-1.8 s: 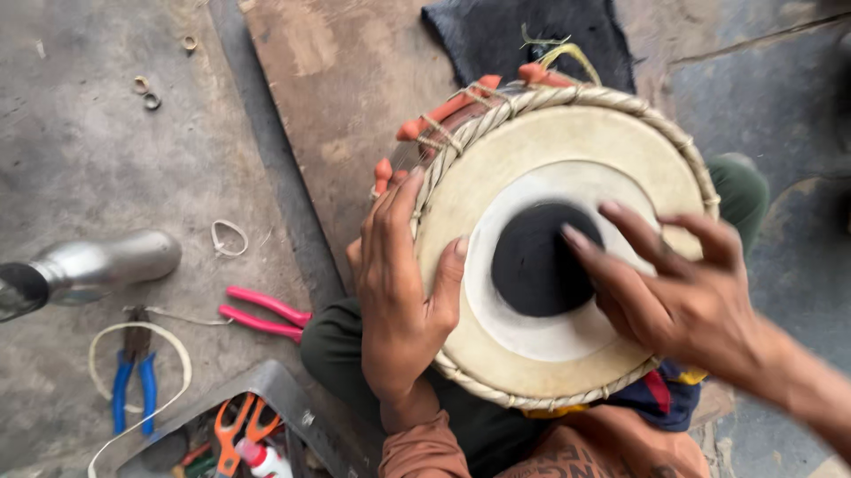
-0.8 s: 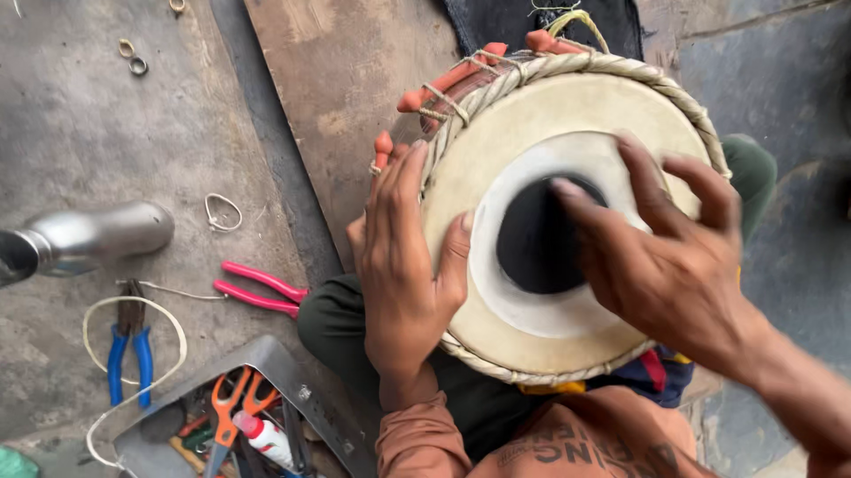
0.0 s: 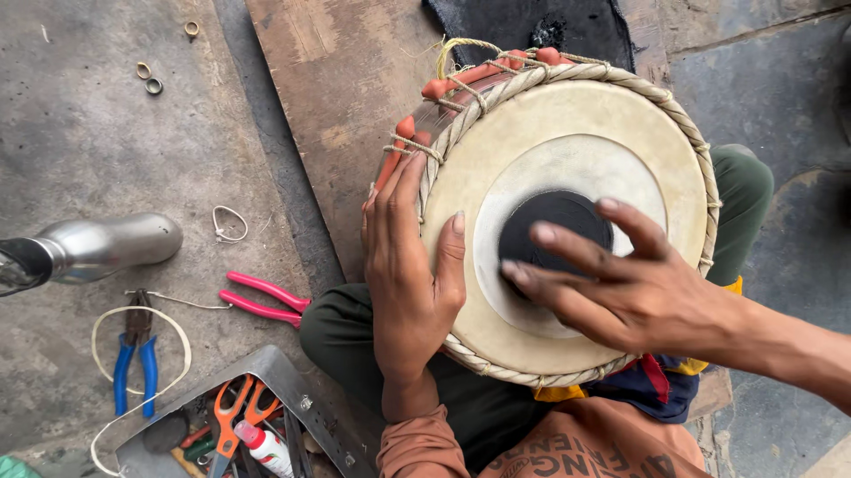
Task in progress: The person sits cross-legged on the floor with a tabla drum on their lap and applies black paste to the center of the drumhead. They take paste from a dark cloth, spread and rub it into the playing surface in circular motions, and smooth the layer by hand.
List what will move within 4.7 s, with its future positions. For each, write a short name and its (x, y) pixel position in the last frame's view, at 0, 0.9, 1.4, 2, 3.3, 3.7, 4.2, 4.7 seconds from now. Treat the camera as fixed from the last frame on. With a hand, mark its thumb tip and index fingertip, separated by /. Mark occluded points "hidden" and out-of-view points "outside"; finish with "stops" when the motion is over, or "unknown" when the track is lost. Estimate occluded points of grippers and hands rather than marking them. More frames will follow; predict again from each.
tabla drum: (566, 222) (565, 224) (565, 225) (546, 223) (546, 223) (542, 220) (534, 227) (535, 228)
left hand: (456, 219)/(415, 155) (454, 228)/(411, 171) (452, 233)/(407, 171) (400, 249)/(336, 218) (438, 238)/(430, 221) (437, 235)/(429, 221) (447, 258)/(376, 236) (450, 251)/(412, 206)
right hand: (575, 288)/(550, 273) (592, 256)/(567, 222) (564, 284)/(542, 252) (634, 281)/(612, 256) (614, 272)/(583, 243) (561, 298)/(532, 278) (671, 248)/(671, 215) (571, 309)/(539, 304)

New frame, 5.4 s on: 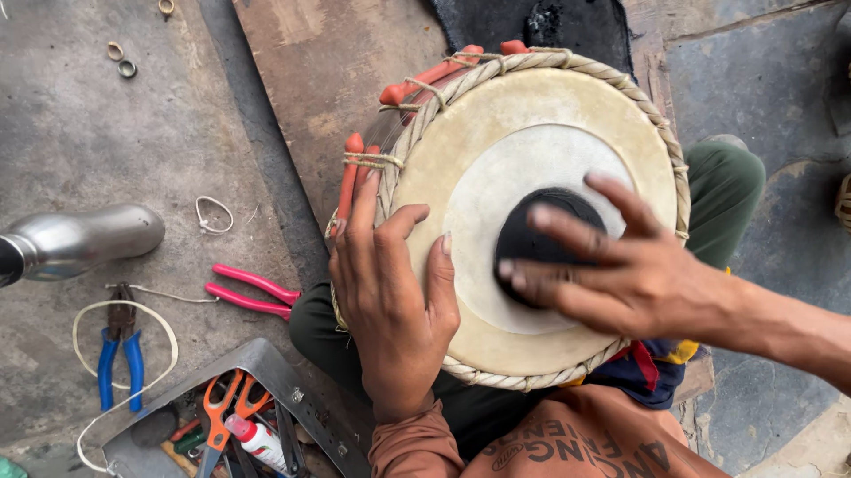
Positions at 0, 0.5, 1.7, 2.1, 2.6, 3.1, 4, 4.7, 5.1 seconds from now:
tabla drum: (528, 219) (529, 221) (529, 221) (528, 222) (505, 203) stops
left hand: (441, 239)/(414, 208) (441, 241)/(421, 215) (438, 246)/(425, 230) (439, 247)/(426, 234) (385, 243)/(325, 234) (420, 241)/(390, 207) (416, 243)/(402, 222) stops
right hand: (569, 289)/(533, 270) (589, 311)/(561, 300) (594, 303)/(568, 295) (569, 258)/(549, 231) (607, 240)/(585, 219) (560, 278)/(518, 255) (548, 252)/(505, 229) (549, 268)/(516, 253) (595, 245)/(566, 214)

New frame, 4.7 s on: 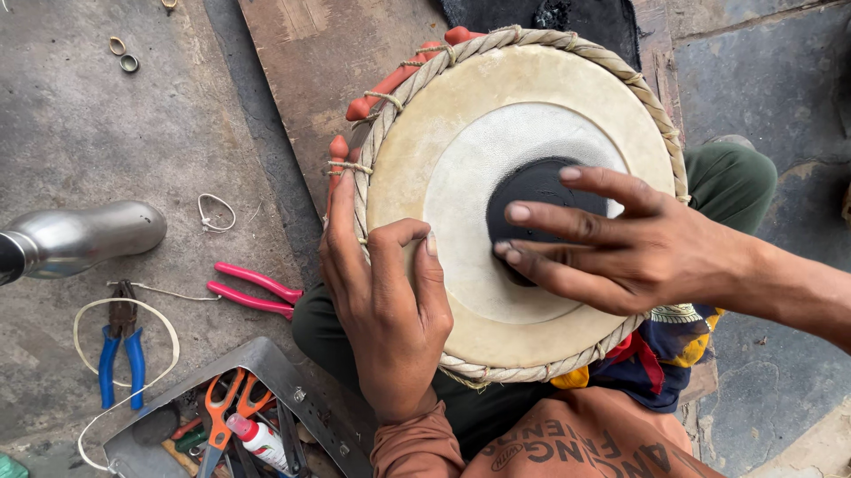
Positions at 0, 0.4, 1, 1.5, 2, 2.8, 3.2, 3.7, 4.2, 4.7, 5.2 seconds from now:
tabla drum: (519, 204) (514, 202) (517, 204) (504, 198) (509, 208) (509, 209) (504, 211) (519, 248) (502, 257) (479, 214) (466, 168)
left hand: (424, 240)/(415, 227) (423, 240)/(412, 225) (420, 249)/(406, 233) (391, 238)/(312, 207) (411, 230)/(365, 194) (416, 230)/(377, 204) (413, 240)/(360, 202) (361, 301)/(313, 287) (359, 337)/(326, 338) (334, 284)/(305, 275) (348, 269)/(296, 262)
right hand: (557, 268)/(523, 253) (603, 245)/(575, 213) (586, 225)/(570, 187) (621, 213)/(588, 187) (545, 262)/(491, 241) (554, 273)/(513, 247) (610, 224)/(596, 166) (655, 376)/(677, 274) (740, 306)/(836, 220) (666, 219)/(705, 128) (650, 82)/(712, 3)

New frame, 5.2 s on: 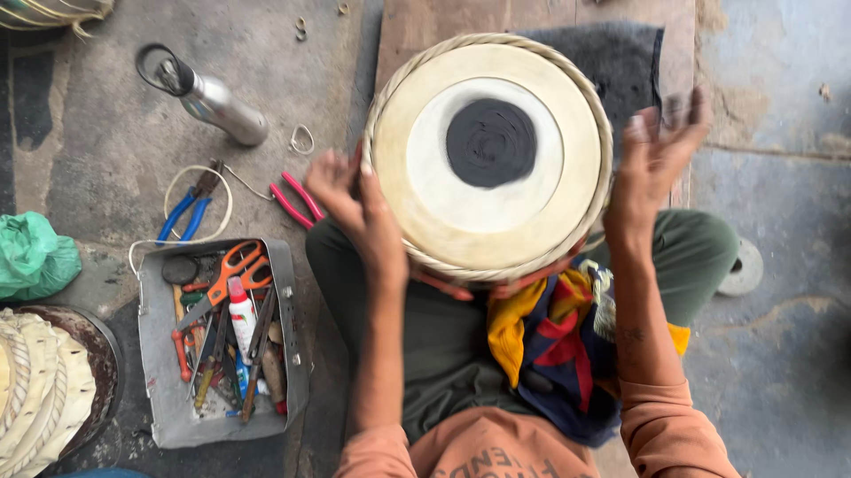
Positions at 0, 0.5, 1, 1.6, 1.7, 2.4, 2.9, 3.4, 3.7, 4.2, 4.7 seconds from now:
tabla drum: (487, 159) (522, 175) (522, 189) (529, 192) (528, 189) (528, 187) (530, 189) (523, 171) stops
left hand: (374, 184)/(344, 165) (474, 299)/(462, 292) (507, 94)/(514, 74) (511, 92)/(513, 78) (512, 90)/(513, 75) (513, 85)/(511, 72) (505, 93)/(505, 81) (402, 154)/(386, 123) (275, 287)/(248, 279) (332, 253)/(321, 234) (410, 274)/(417, 267)
right hand: (632, 127)/(690, 87) (578, 106)/(577, 39) (548, 265)/(524, 221) (556, 243)/(531, 205) (553, 262)/(525, 231) (548, 255)/(519, 233) (536, 209)/(516, 176) (606, 244)/(692, 158) (582, 315)/(575, 240) (559, 293)/(589, 216) (628, 189)/(700, 124)

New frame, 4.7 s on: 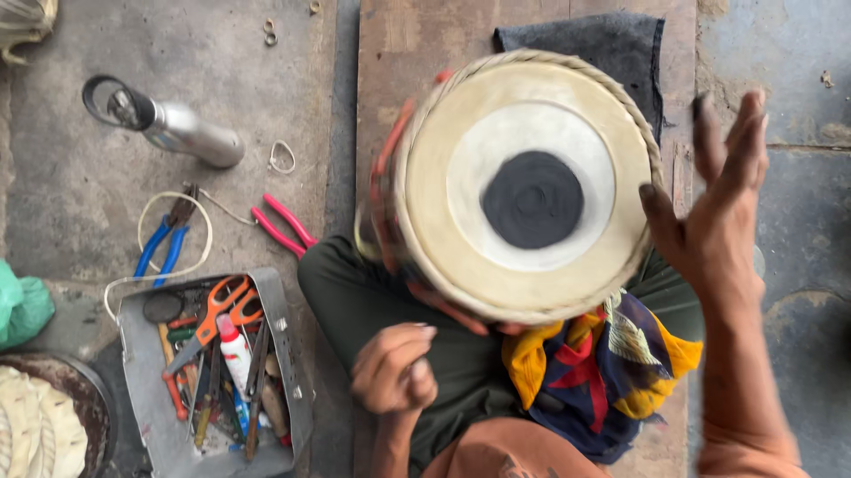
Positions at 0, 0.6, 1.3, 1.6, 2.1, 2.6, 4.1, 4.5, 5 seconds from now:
left hand: (414, 318)/(421, 306) (536, 75)/(499, 50) (536, 80)/(498, 58) (539, 77)/(499, 56) (548, 80)/(506, 49) (540, 79)/(503, 44) (540, 77)/(504, 41) (536, 75)/(497, 49) (531, 77)/(488, 57)
right hand: (637, 203)/(718, 139) (571, 270)/(532, 235) (576, 250)/(551, 219) (541, 252)/(502, 221) (580, 257)/(561, 223) (557, 215)/(529, 175) (553, 204)/(527, 171) (550, 257)/(520, 233) (580, 245)/(559, 215)

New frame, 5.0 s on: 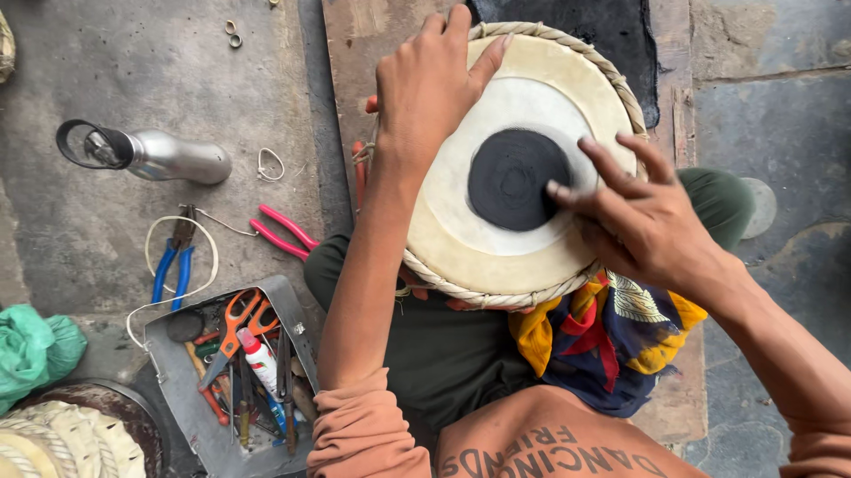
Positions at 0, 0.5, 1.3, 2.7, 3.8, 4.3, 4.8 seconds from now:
tabla drum: (513, 166) (513, 167) (513, 167) (496, 170) (486, 159) (493, 167) (497, 165)
left hand: (504, 43)/(457, 27) (501, 45)/(456, 36) (504, 43)/(455, 26) (472, 235)/(364, 231) (445, 194)/(352, 217) (416, 211)/(354, 211) (448, 232)/(461, 200)
right hand: (575, 215)/(549, 188) (530, 185)/(500, 156) (537, 179)/(510, 152) (606, 199)/(708, 176) (582, 196)/(670, 176) (587, 200)/(670, 182) (598, 206)/(677, 186)

